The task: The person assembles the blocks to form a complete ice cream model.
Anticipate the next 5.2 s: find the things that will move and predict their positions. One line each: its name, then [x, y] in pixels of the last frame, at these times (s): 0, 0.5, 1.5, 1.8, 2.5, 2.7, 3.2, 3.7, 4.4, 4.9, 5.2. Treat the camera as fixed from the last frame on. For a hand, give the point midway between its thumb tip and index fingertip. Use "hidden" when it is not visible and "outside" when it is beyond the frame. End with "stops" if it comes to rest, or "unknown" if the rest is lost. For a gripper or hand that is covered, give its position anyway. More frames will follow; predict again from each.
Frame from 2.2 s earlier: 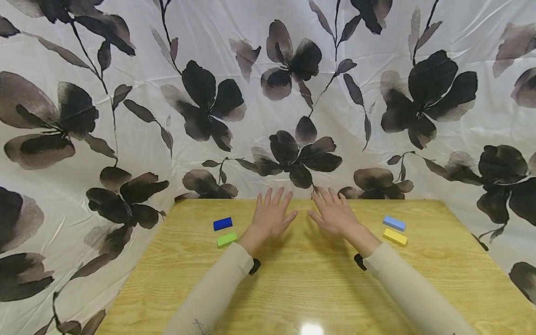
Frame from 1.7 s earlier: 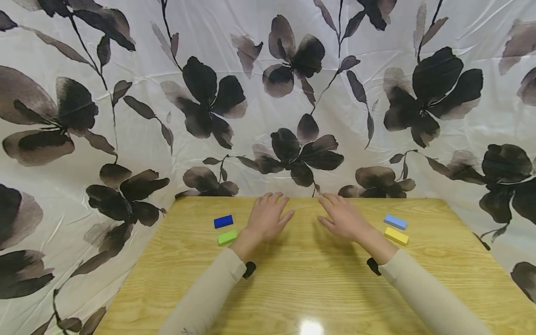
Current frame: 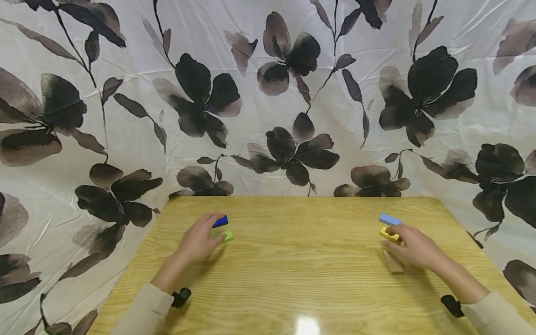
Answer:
lime green block: [227, 236] [227, 236] [223, 238] [223, 237] [223, 237] [223, 237] [224, 237] [224, 237] [226, 238] [233, 238] [238, 237]
plain wooden block: [394, 262] [394, 262] [392, 260] [392, 259] [391, 259] [390, 259] [391, 259] [389, 258] [382, 259] [365, 255] [356, 252]
left hand: [219, 224] [214, 229] [212, 238] [212, 239] [212, 239] [212, 240] [213, 240] [212, 241] [214, 241] [221, 241] [225, 240]
right hand: [374, 237] [378, 249] [382, 262] [382, 263] [384, 266] [384, 266] [385, 266] [384, 266] [377, 266] [361, 261] [352, 258]

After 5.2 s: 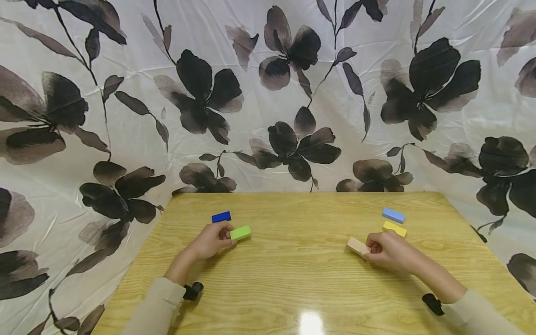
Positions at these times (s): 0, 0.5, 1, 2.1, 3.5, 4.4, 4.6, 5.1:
lime green block: [240, 233] [249, 232] [256, 232] [275, 232] [286, 233] [290, 235] stops
plain wooden block: [358, 247] [346, 246] [336, 244] [320, 247] [305, 248] [301, 249] stops
left hand: [228, 236] [237, 235] [244, 236] [264, 234] [273, 234] [278, 236] stops
right hand: [355, 252] [343, 251] [333, 250] [318, 252] [302, 254] [298, 256] stops

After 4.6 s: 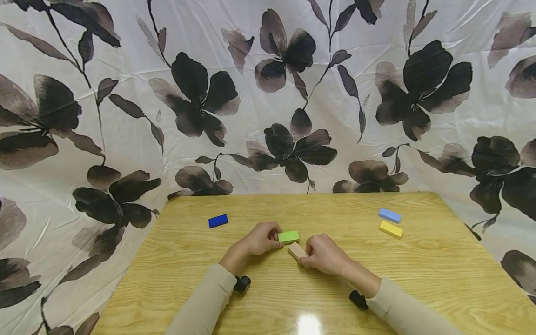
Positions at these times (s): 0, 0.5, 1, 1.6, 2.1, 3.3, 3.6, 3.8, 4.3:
left hand: [275, 238] [277, 240] [277, 239] [278, 239] [279, 238] [278, 236] [274, 235] [267, 234] [246, 228]
right hand: [295, 259] [295, 259] [292, 264] [293, 263] [291, 262] [292, 262] [302, 260] [309, 259] [328, 248]

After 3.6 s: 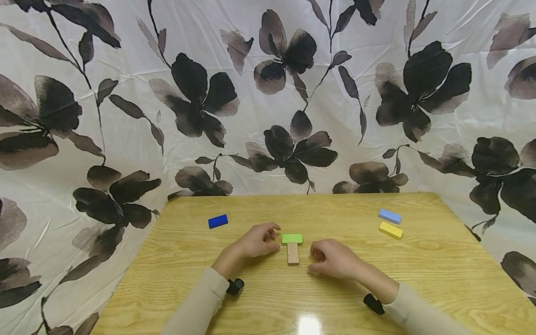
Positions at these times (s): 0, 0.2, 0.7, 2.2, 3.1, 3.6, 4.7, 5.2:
left hand: [273, 236] [266, 234] [245, 229] [208, 221] [207, 222] [208, 223] stops
right hand: [301, 261] [309, 260] [328, 249] [384, 230] [389, 231] [388, 231] [387, 236] [385, 238]

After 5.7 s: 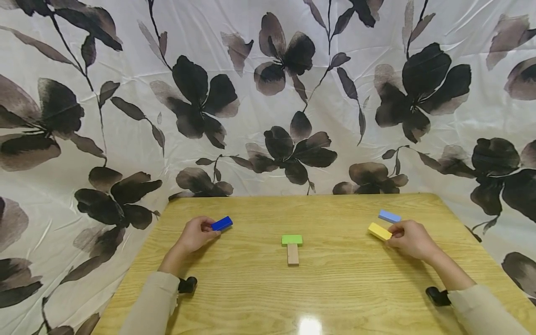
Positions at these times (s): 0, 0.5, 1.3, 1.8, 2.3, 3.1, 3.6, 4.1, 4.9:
dark blue block: [222, 224] [225, 224] [234, 224] [241, 223] [247, 224] [254, 224] [262, 223] [271, 223] [279, 222]
yellow block: [380, 232] [370, 231] [352, 229] [340, 227] [335, 226] [327, 228] [318, 228] [310, 228] [302, 229]
left hand: [211, 227] [214, 227] [223, 226] [230, 226] [235, 226] [242, 227] [251, 226] [259, 226] [266, 224]
right hand: [376, 237] [366, 236] [349, 234] [337, 232] [332, 231] [323, 231] [315, 231] [309, 230] [300, 231]

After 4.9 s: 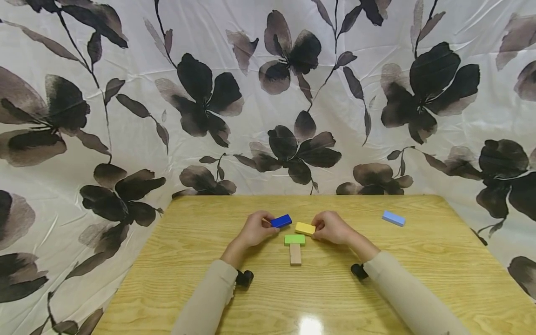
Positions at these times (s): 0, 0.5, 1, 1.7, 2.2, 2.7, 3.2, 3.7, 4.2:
dark blue block: [281, 221] [284, 221] [287, 220] [287, 219] [288, 220] [291, 222] stops

